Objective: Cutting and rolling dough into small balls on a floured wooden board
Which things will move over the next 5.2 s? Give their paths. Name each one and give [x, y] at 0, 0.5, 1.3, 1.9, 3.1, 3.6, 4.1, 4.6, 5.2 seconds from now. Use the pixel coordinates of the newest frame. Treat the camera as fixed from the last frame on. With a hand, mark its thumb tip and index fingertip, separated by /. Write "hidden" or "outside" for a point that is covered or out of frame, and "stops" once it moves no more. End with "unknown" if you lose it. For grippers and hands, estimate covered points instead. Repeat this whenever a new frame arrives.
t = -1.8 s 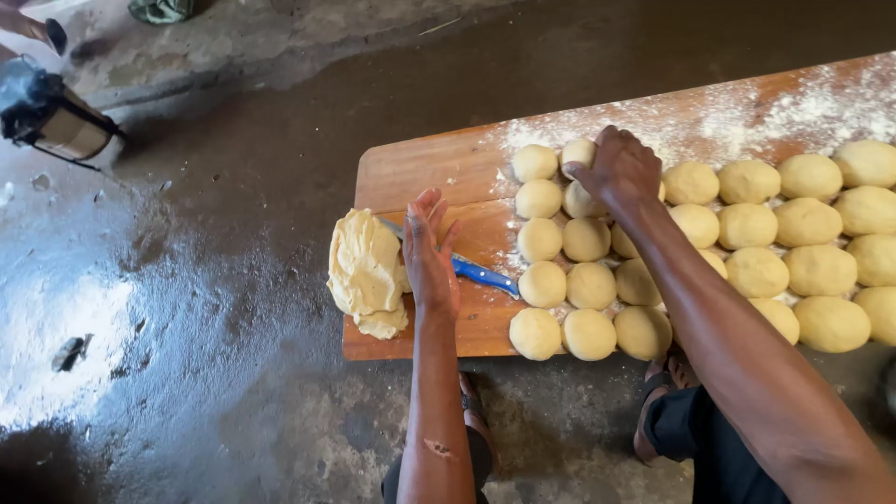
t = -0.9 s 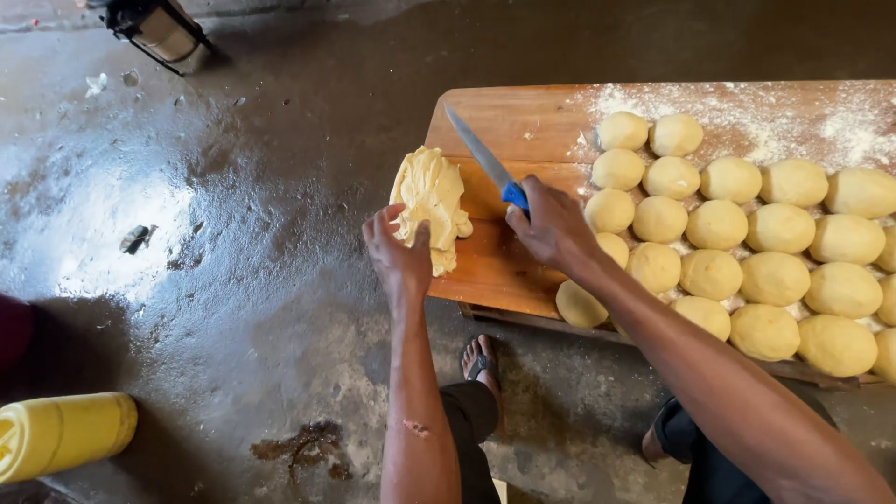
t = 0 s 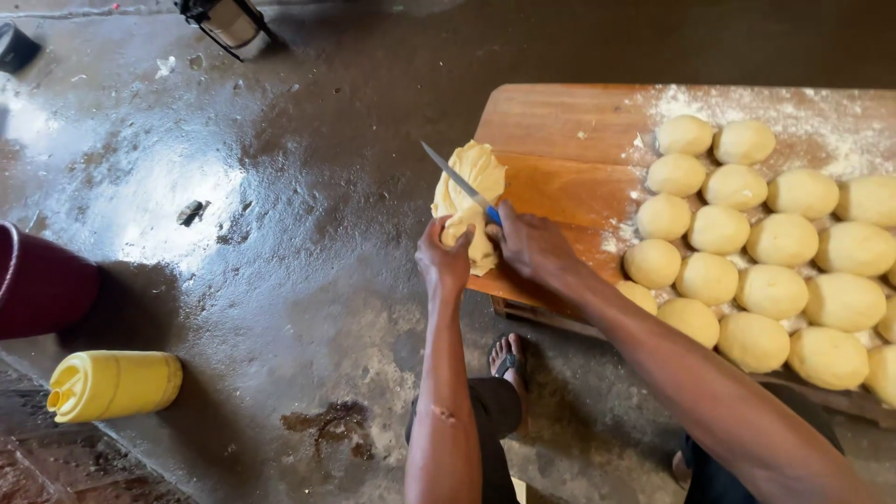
blue-handled knife: [476, 197] [515, 271] [466, 255] [531, 219] [544, 225] stops
round dough ball: hidden [454, 248] [449, 259] [511, 250] [684, 185] [681, 185] [676, 173] [597, 177] [435, 182]
left hand: [478, 230]/[461, 220] [441, 268]/[416, 233] [458, 263]/[444, 244] [491, 211]/[499, 215] [673, 194]/[690, 147] [684, 186]/[702, 152] [674, 178]/[686, 142] [589, 187]/[596, 137] [444, 184]/[439, 161]
right hand: [495, 235]/[501, 217] [558, 321]/[561, 300] [479, 286]/[497, 284] [531, 233]/[512, 245] [686, 194]/[703, 166] [698, 195]/[710, 166] [670, 187]/[692, 163] [601, 192]/[618, 161] [482, 257]/[489, 240]

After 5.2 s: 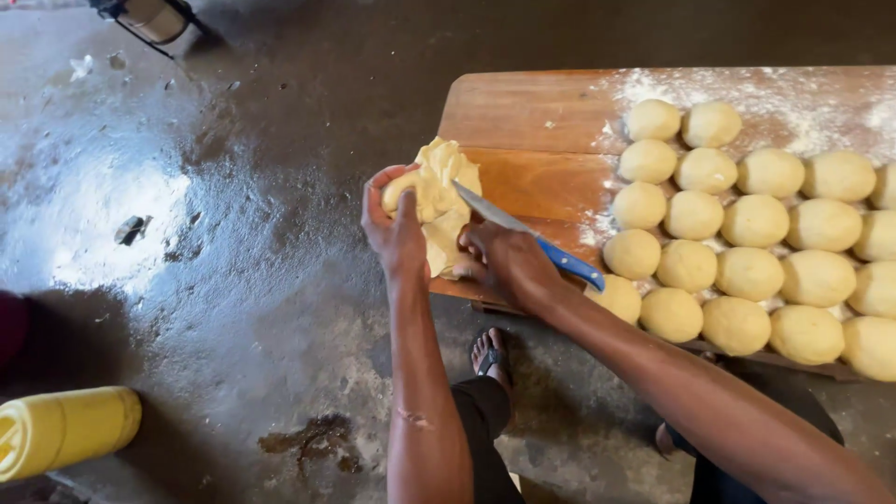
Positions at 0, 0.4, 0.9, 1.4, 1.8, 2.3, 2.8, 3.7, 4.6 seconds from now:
round dough ball: [402, 192] [415, 188] [445, 182] [536, 161] [617, 165] [632, 165] [668, 167] [669, 158] [618, 168]
left hand: [412, 192]/[404, 168] [427, 188]/[417, 166] [447, 175]/[436, 164] [532, 160]/[506, 126] [626, 183]/[616, 133] [628, 171]/[645, 127] [685, 167]/[675, 141] [674, 163]/[680, 118] [624, 158]/[616, 135]
right hand: [460, 264]/[465, 246] [470, 266]/[469, 249] [504, 220]/[502, 205] [636, 156]/[636, 104] [625, 176]/[642, 139] [651, 177]/[671, 159] [686, 182]/[697, 141] [676, 171]/[691, 139] [652, 163]/[661, 168]

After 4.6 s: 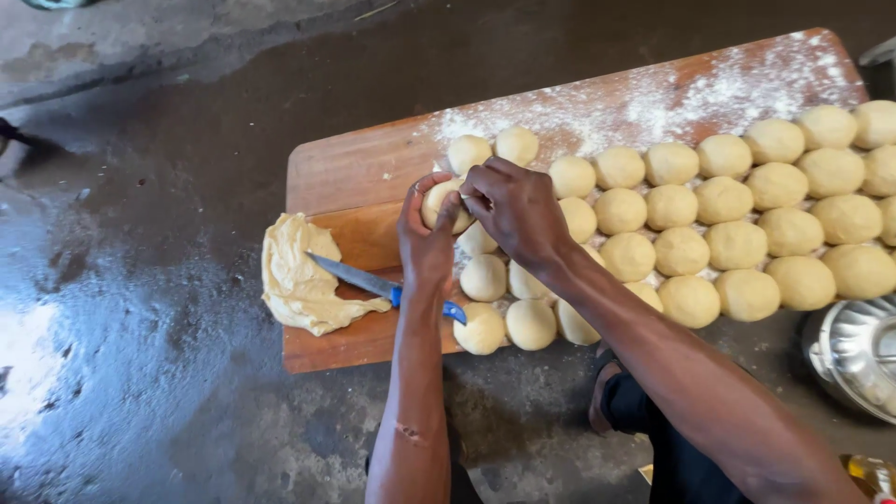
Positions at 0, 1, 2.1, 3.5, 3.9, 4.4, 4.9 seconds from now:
round dough ball: [445, 204] [335, 235] [443, 206] [448, 193] [573, 130] [559, 140] [559, 140]
left hand: [450, 193]/[439, 174] [336, 235]/[326, 214] [450, 204]/[443, 181] [417, 183]/[426, 158] [376, 194]/[393, 177] [353, 197]/[360, 187] [342, 311]/[273, 311]
right hand: [469, 195]/[474, 198] [368, 239]/[374, 238] [457, 214]/[460, 188] [444, 211]/[455, 169] [574, 136]/[592, 110] [534, 145]/[552, 104] [413, 295]/[418, 276]

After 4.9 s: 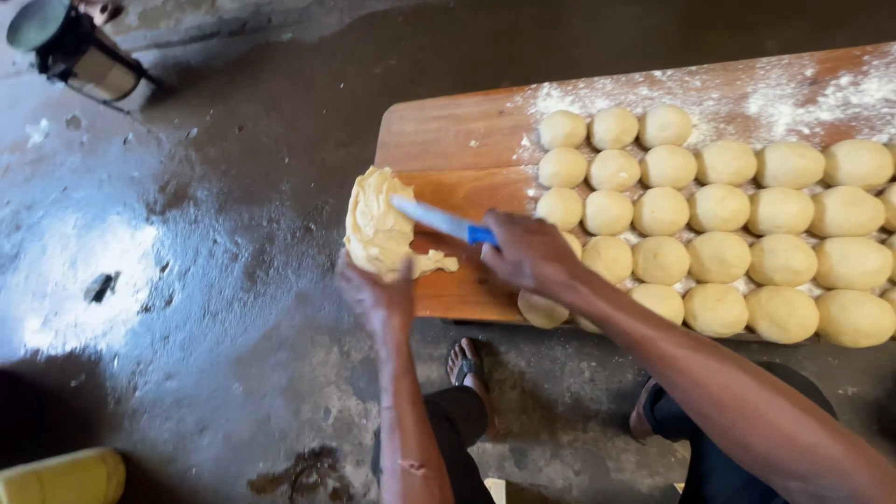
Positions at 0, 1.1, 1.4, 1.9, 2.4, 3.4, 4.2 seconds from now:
blue-handled knife: [463, 230] [532, 147] [475, 215] [442, 252] [451, 216] [500, 192] [500, 192]
large lump of dough: [379, 224] [466, 182] [466, 200] [459, 200] stops
round dough ball: hidden hidden hidden [429, 248] [401, 209] [469, 188] [499, 184]
left hand: [412, 266]/[351, 255] [448, 204]/[433, 171] [443, 250]/[427, 227] [423, 255]/[417, 236] [403, 212]/[373, 189] [476, 204]/[463, 150] [501, 195]/[495, 148]
right hand: [484, 260]/[490, 244] [536, 190]/[545, 172] [491, 249]/[506, 247] [470, 278]/[474, 291] [459, 253]/[480, 251] [496, 208]/[495, 183] [514, 199]/[529, 157]

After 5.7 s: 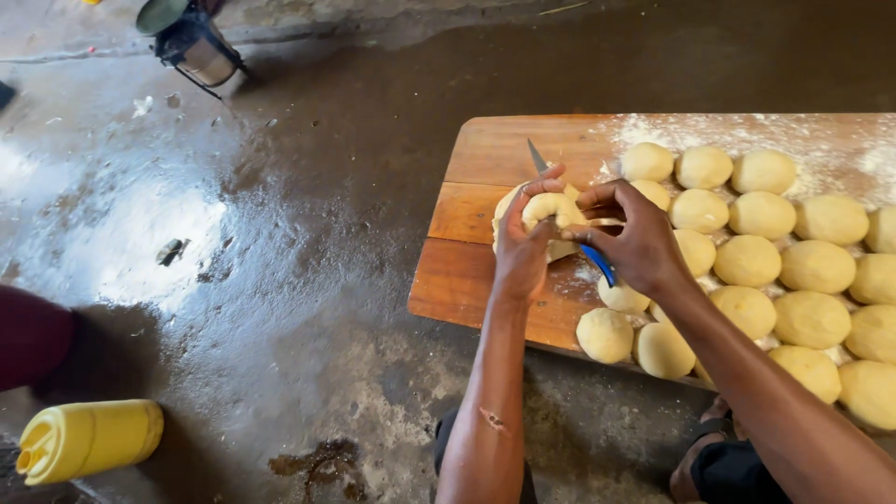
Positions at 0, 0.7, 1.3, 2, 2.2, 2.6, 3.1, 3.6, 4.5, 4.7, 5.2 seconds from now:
round dough ball: [550, 213] [559, 208] [534, 217] [493, 218] [509, 226] [542, 226] [551, 218] [551, 220] [535, 218] [528, 217] [486, 218]
left hand: [560, 223]/[562, 187] [566, 219]/[566, 175] [553, 223]/[543, 194] [496, 210]/[489, 197] [526, 223]/[515, 201] [543, 235]/[559, 201] [560, 214]/[557, 190] [561, 219]/[547, 198] [549, 215]/[540, 194] [543, 212]/[531, 193] [499, 220]/[480, 197]
right hand: [566, 232]/[585, 201] [571, 227]/[585, 198] [555, 219]/[562, 207] [538, 217]/[536, 174] [545, 198]/[529, 187] [576, 238]/[568, 203] [562, 219]/[575, 205] [564, 223]/[575, 202] [558, 225]/[562, 211] [554, 219]/[557, 220] [559, 216]/[548, 217]

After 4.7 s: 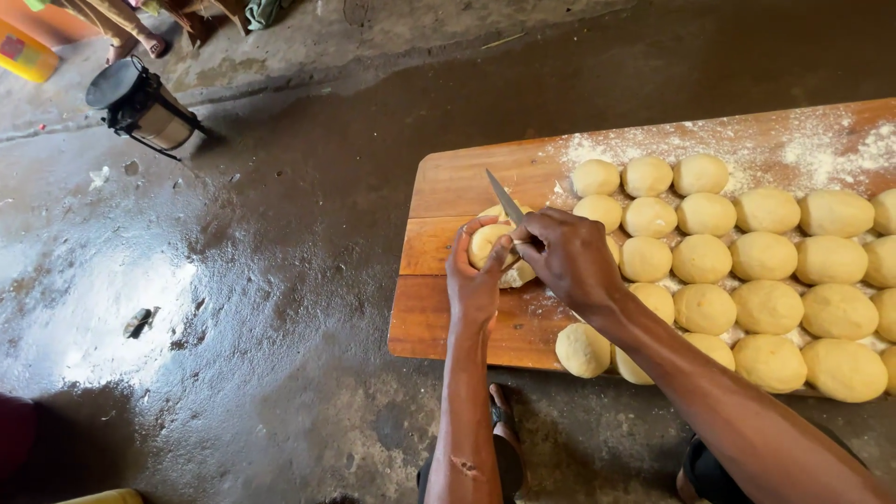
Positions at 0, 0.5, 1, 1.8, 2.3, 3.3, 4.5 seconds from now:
round dough ball: [491, 245] [450, 251] [489, 244] [522, 240] [515, 237] [540, 234] hidden
left hand: [505, 238]/[492, 221] [466, 250]/[444, 230] [497, 249]/[497, 220] [522, 244]/[517, 211] [516, 246]/[514, 215] [501, 223]/[531, 203] [420, 236]/[443, 219]
right hand: [516, 244]/[519, 245] [520, 241]/[511, 242] [514, 252]/[519, 228] [527, 255]/[534, 231] [523, 250]/[524, 227] [520, 261]/[535, 209] [716, 166]/[741, 133]

